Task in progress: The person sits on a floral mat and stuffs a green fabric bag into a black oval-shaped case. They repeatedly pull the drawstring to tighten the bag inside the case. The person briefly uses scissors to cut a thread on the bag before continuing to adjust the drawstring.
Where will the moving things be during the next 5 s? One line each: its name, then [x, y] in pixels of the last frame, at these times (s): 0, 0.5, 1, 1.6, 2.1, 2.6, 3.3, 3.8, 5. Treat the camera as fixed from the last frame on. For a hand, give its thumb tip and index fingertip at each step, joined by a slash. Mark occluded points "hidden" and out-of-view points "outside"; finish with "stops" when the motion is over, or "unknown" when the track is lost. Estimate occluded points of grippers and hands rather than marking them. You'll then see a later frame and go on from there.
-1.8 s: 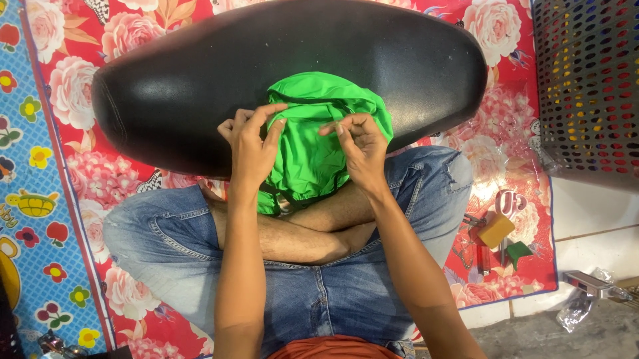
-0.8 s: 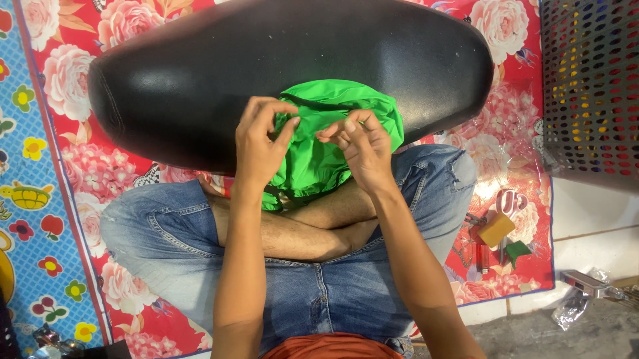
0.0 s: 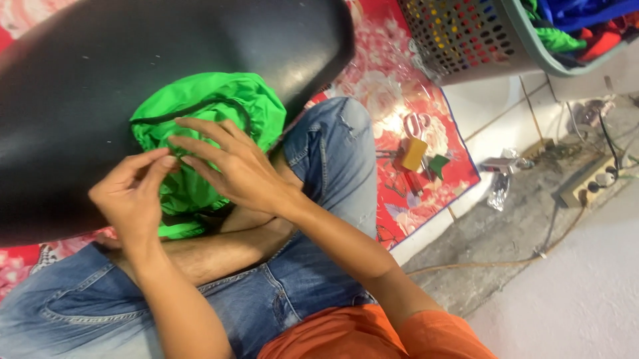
pink-handled scissors: [414, 135] [414, 135] [416, 130] [422, 152] [459, 147] [475, 133] [220, 206] stops
left hand: [169, 154]/[163, 149] [152, 151]/[147, 150] [150, 152]/[144, 150] [146, 157]/[147, 152] [141, 157]/[136, 154] [134, 152]/[130, 148] [127, 157]/[127, 151] stops
right hand: [188, 160]/[176, 138] [385, 159]/[387, 144] [411, 136]/[412, 127] [438, 135]/[426, 129] [489, 144]/[481, 138] [499, 160]/[516, 139] [235, 218]/[255, 236] [231, 213]/[251, 230] [226, 213]/[249, 230]

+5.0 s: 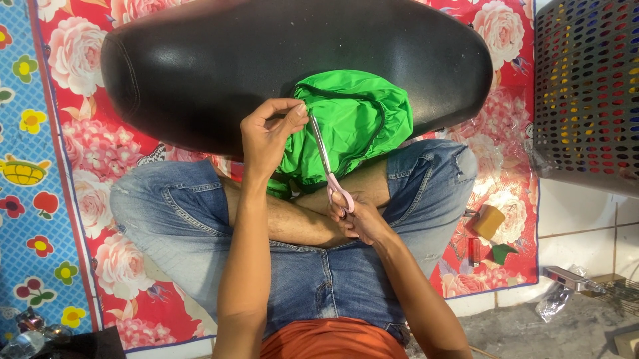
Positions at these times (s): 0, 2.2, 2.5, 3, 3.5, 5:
pink-handled scissors: [332, 177] [534, 221] [545, 232] [516, 221] [520, 214] [520, 214]
flat clear plastic bag: [504, 155] [504, 155] [504, 155] [504, 155] [504, 155] [514, 240]
left hand: [307, 108]/[303, 104] [196, 139]/[176, 122] [256, 132]/[241, 114] [242, 135]/[231, 123] [238, 135]/[230, 122] [581, 187]/[559, 188]
right hand: [331, 189]/[339, 213] [525, 234]/[539, 246] [533, 251]/[554, 261] [521, 236]/[530, 238] [564, 178]/[543, 179] [623, 299]/[622, 300]

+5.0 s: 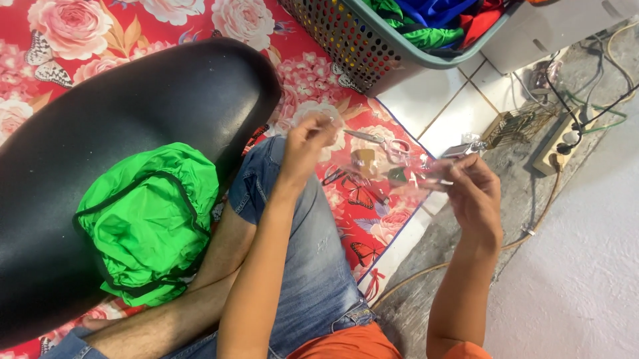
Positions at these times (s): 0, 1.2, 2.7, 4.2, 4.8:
flat clear plastic bag: [384, 168] [382, 192] [440, 155] [442, 167] [442, 167]
small silver metal device: [462, 152] [462, 152] [485, 152] [464, 154] [465, 158]
gray laundry basket of colorful fabrics: [399, 38] [399, 38] [399, 38] [399, 38] [403, 14]
left hand: [342, 119]/[338, 126] [374, 190]/[367, 185] [426, 160]/[427, 152] [375, 140]/[381, 122] [321, 137]/[323, 132]
right hand: [453, 170]/[455, 170] [408, 169]/[409, 169] [489, 150]/[495, 161] [463, 161]/[486, 156] [484, 33]/[502, 25]

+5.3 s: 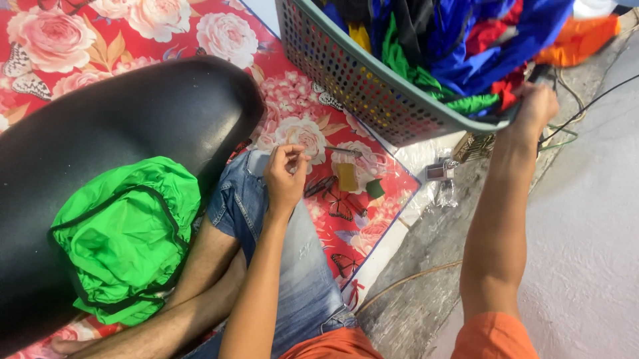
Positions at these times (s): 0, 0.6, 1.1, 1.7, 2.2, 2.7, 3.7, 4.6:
green fabric cover with black trim: [125, 239] [125, 239] [125, 239] [125, 239] [125, 239] [125, 239] [125, 239] [107, 253]
yellow fabric piece: [359, 38] [359, 38] [359, 38] outside outside [349, 34] stops
left hand: [302, 154]/[302, 151] [304, 158]/[304, 154] [238, 173]/[235, 171] [59, 256]/[7, 247] [52, 249]/[18, 247] [43, 249]/[18, 249] [45, 257]/[13, 250] [46, 276]/[27, 282]
right hand: [514, 93]/[533, 95] [502, 128]/[519, 126] [530, 149]/[544, 158] [346, 2]/outside [356, 76]/[367, 71] outside outside [122, 200]/[107, 194]

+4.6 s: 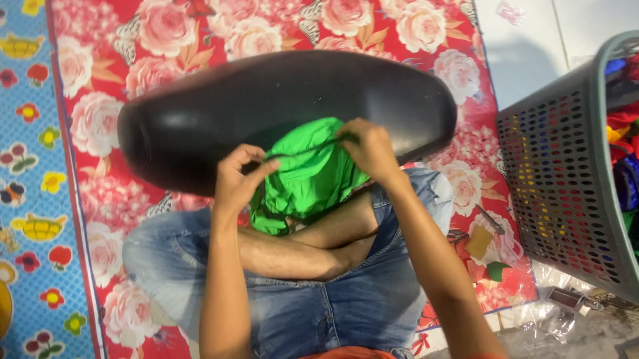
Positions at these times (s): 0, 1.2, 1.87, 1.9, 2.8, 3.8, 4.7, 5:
green fabric cover with black trim: [308, 172] [285, 177] [291, 185] [291, 184] [296, 170] [297, 165] [297, 173] [292, 175]
left hand: [276, 161]/[264, 156] [265, 146]/[258, 144] [254, 160]/[253, 157] [255, 160]/[254, 156] [257, 149]/[266, 152] [248, 148]/[258, 154] [290, 147]/[291, 142] [274, 144]/[274, 141]
right hand: [341, 143]/[339, 133] [328, 141]/[330, 133] [342, 141]/[339, 149] [342, 142]/[338, 149] [338, 134]/[332, 139] [343, 133]/[344, 142] [318, 147]/[318, 150] [314, 148]/[315, 149]

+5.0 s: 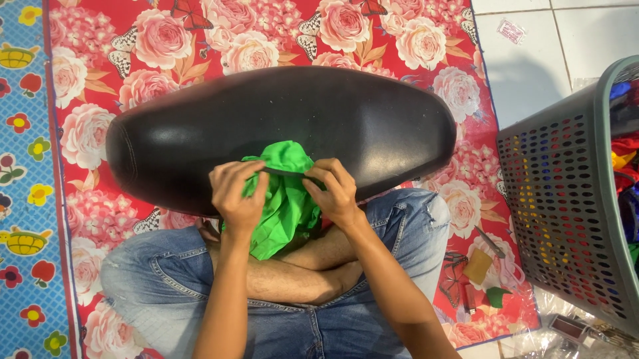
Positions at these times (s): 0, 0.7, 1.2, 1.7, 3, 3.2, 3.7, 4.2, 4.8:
green fabric cover with black trim: [282, 199] [288, 194] [290, 198] [296, 196] stops
left hand: [263, 167]/[263, 163] [248, 175]/[234, 156] [269, 171]/[273, 164] [253, 165]/[255, 157] [271, 167]/[271, 164] stops
right hand: [306, 171]/[307, 172] [332, 152]/[329, 151] [327, 158]/[322, 159] [344, 144]/[340, 154] [335, 145]/[331, 144] stops

